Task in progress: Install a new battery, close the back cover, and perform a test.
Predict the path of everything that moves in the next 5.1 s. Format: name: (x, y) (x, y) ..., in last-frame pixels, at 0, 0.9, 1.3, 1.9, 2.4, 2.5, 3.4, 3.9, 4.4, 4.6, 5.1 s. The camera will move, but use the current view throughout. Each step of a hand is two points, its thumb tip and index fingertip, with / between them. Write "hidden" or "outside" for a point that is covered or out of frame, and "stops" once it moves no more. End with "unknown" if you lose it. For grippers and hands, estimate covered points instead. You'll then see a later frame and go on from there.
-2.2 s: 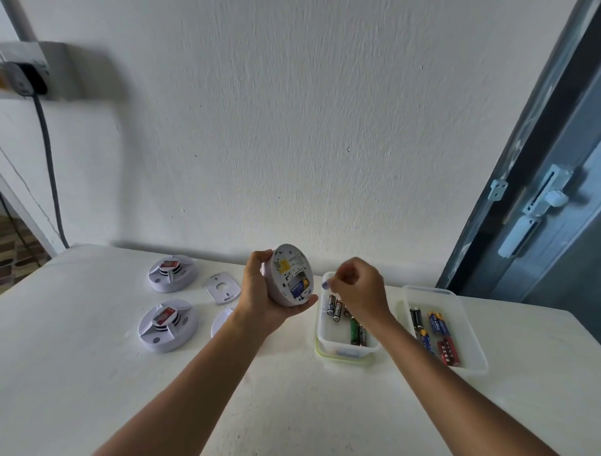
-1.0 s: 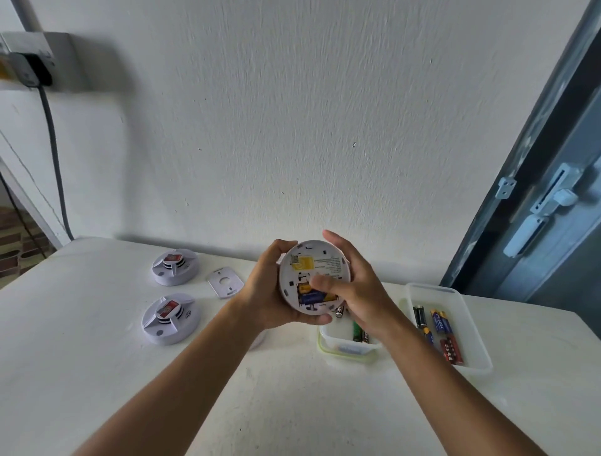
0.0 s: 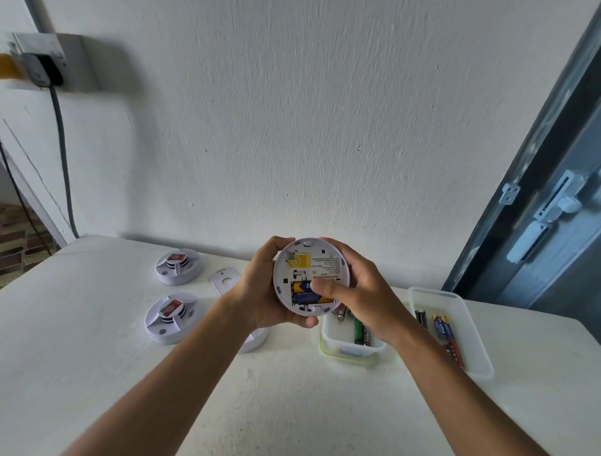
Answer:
white round smoke alarm: (311, 276) (310, 274) (310, 276) (310, 278) (306, 281) (295, 282) (133, 269) (133, 267) (131, 269) (133, 277) (129, 268)
white plastic back cover: (225, 280) (225, 280) (225, 280) (225, 280) (225, 280) (225, 280) (211, 279) (130, 253) (122, 264) (126, 271) (107, 264)
blue and yellow battery: (308, 287) (307, 284) (307, 285) (307, 287) (304, 292) (297, 291) (145, 271) (147, 272) hidden hidden hidden
left hand: (300, 246)/(335, 267) (298, 243)/(334, 265) (297, 243)/(335, 264) (297, 244)/(334, 269) (292, 251)/(327, 272) (281, 252)/(315, 271) (112, 252)/(147, 252) (120, 246)/(155, 246) (121, 242)/(157, 251) (121, 248)/(160, 255) (117, 247)/(146, 246)
right hand: (307, 283)/(313, 244) (310, 286)/(312, 244) (311, 290)/(312, 246) (317, 288)/(312, 246) (310, 287)/(307, 251) (305, 270)/(296, 250) (218, 286)/(230, 276) (136, 261)/(163, 229) (128, 277)/(146, 255) (132, 284)/(153, 262) (144, 239)/(147, 241)

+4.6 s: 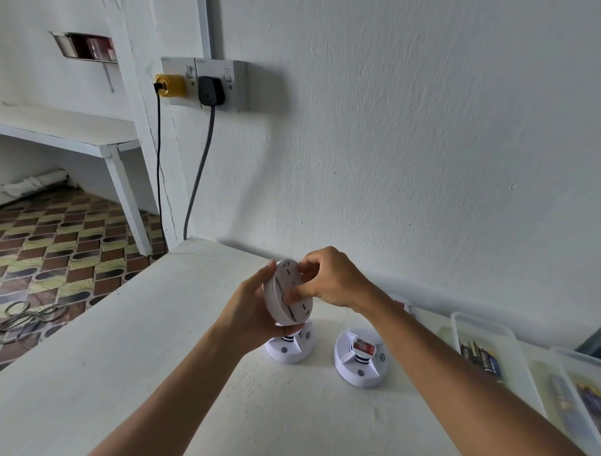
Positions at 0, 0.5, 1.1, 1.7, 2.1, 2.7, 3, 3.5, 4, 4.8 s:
white round smoke alarm: (283, 293) (282, 285) (308, 296) (320, 298) (323, 302) (319, 312) (318, 309) (316, 308) (292, 311) (294, 304)
white plastic back cover: (294, 291) (287, 282) (315, 297) (314, 296) (318, 299) (314, 310) (313, 307) (317, 308) (298, 307) (303, 303)
left hand: (278, 264)/(304, 275) (276, 263)/(296, 264) (310, 270)/(310, 270) (323, 302)/(307, 276) (330, 305)/(312, 277) (327, 332)/(309, 298) (321, 331)/(308, 297) (284, 271)/(304, 296) (279, 287)/(309, 290) (281, 277)/(315, 289)
right hand: (283, 301)/(296, 280) (301, 258)/(299, 260) (339, 265)/(305, 285) (339, 274)/(308, 272) (341, 281)/(310, 277) (332, 289)/(304, 286) (329, 286)/(304, 284) (338, 273)/(300, 294) (299, 303)/(301, 283) (292, 309)/(294, 276)

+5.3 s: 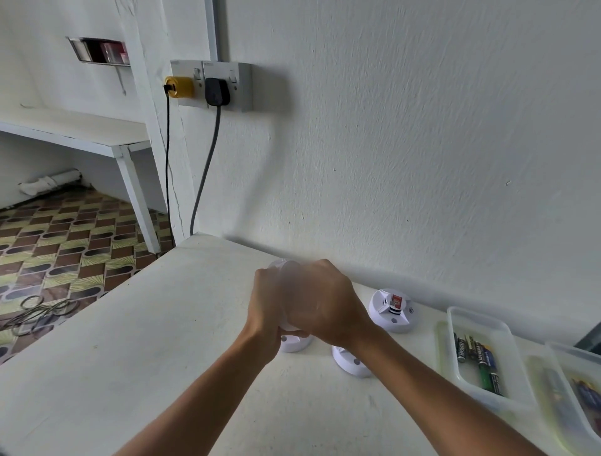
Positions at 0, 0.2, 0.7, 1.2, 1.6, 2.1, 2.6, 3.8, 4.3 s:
white round smoke alarm: (291, 297) (292, 300) (289, 293) (284, 284) (301, 296) (301, 361) (296, 387) stops
white plastic back cover: (297, 291) (296, 291) (293, 292) (289, 280) (316, 298) hidden hidden hidden hidden
left hand: (276, 269)/(306, 282) (275, 272)/(305, 282) (266, 272)/(305, 281) (261, 265)/(294, 267) (302, 265)/(310, 266) (254, 318)/(275, 318) (267, 378)/(272, 369) (264, 382)/(267, 370) (265, 381)/(265, 369)
right hand: (285, 303)/(292, 275) (285, 306)/(291, 277) (287, 301)/(296, 267) (295, 306)/(311, 272) (325, 287)/(307, 273) (320, 363)/(297, 331) (297, 421)/(293, 362) (298, 420)/(291, 370) (329, 363)/(287, 364)

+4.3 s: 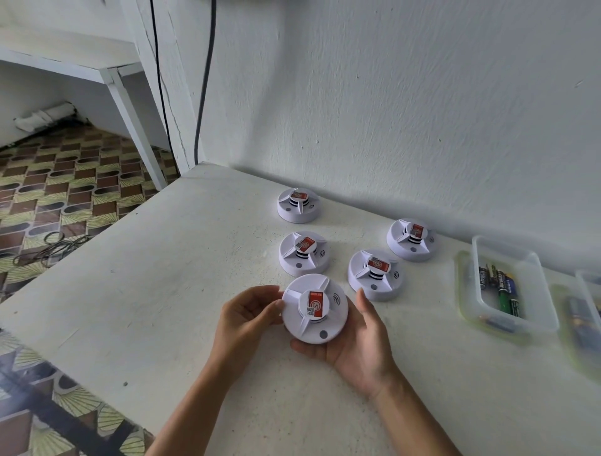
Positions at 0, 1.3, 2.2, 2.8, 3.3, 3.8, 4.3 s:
white round smoke alarm: (315, 308) (315, 309) (314, 310) (314, 310) (314, 310) (319, 310) (345, 214)
left hand: (281, 302)/(281, 292) (281, 303)/(282, 292) (281, 304)/(281, 292) (281, 303)/(283, 293) (280, 304)/(282, 294) (288, 301)/(286, 292) (315, 205)/(320, 203)
right hand: (348, 286)/(304, 287) (343, 289)/(302, 288) (336, 297)/(301, 291) (334, 299)/(300, 292) (334, 299)/(300, 293) (345, 290)/(308, 288) (337, 216)/(361, 187)

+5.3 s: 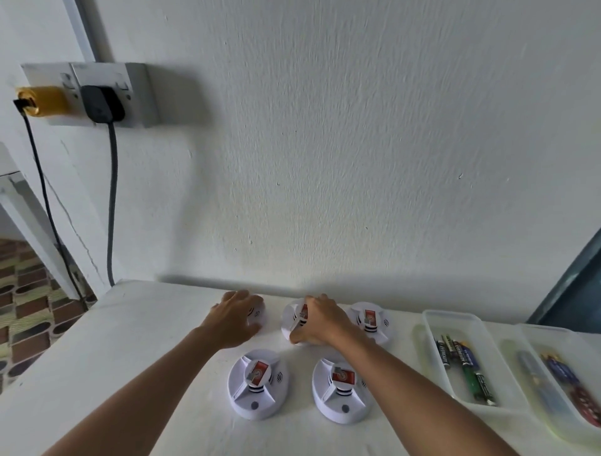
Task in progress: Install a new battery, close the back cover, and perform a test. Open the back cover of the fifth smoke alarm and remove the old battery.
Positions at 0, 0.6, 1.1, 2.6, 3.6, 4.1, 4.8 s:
white round smoke alarm: (369, 322) (369, 322) (365, 325) (330, 369) (345, 328) (520, 323) (585, 330)
white plastic back cover: hidden hidden hidden (340, 371) (368, 336) stops
black battery: hidden hidden hidden hidden (376, 351) (578, 349) outside
black battery: hidden hidden hidden hidden (357, 334) (537, 330) (599, 336)
left hand: (261, 324)/(260, 299) (292, 309)/(290, 283) (381, 342)/(378, 309) (313, 340)/(350, 339) (334, 304)/(359, 306) (510, 301)/(540, 305) (578, 312)/outside
right hand: (292, 339)/(306, 312) (305, 305)/(324, 277) (422, 310)/(420, 295) (324, 390)/(335, 331) (385, 315)/(382, 314) (542, 338)/(532, 331) (595, 340)/outside

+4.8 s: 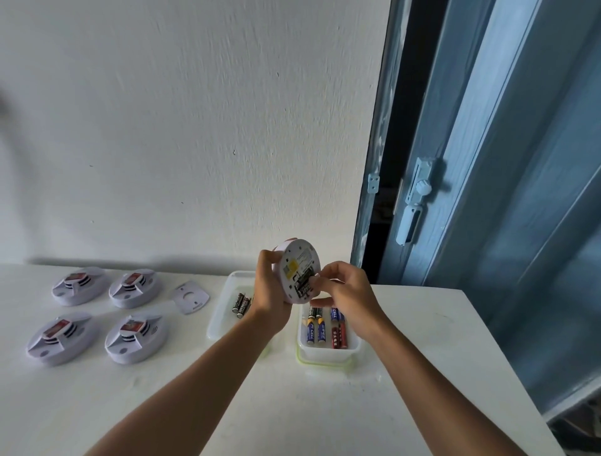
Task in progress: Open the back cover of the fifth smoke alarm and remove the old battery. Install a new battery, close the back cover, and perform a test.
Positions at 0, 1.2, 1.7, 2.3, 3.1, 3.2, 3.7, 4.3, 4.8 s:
white round smoke alarm: (297, 271) (278, 279) (279, 276) (277, 276) (269, 279) (266, 279) (251, 284) (210, 282) (196, 280)
black battery: (305, 280) (326, 331) (326, 331) (326, 331) (326, 331) (326, 331) (326, 331) hidden hidden
black battery: (301, 274) (283, 280) (285, 280) (283, 281) (288, 280) (306, 273) (313, 307) stops
left hand: (282, 256)/(312, 252) (267, 264)/(289, 262) (268, 261)/(295, 264) (272, 257)/(290, 268) (261, 258)/(283, 263) (256, 258)/(275, 263) (240, 264)/(260, 268) (199, 261)/(221, 264) (185, 260)/(207, 263)
right hand: (311, 279)/(318, 284) (298, 288)/(300, 279) (284, 290)/(284, 282) (285, 286)/(278, 267) (291, 276)/(285, 273) (306, 262)/(304, 267) (326, 290)/(323, 289) (256, 293)/(247, 292) (241, 304)/(241, 286)

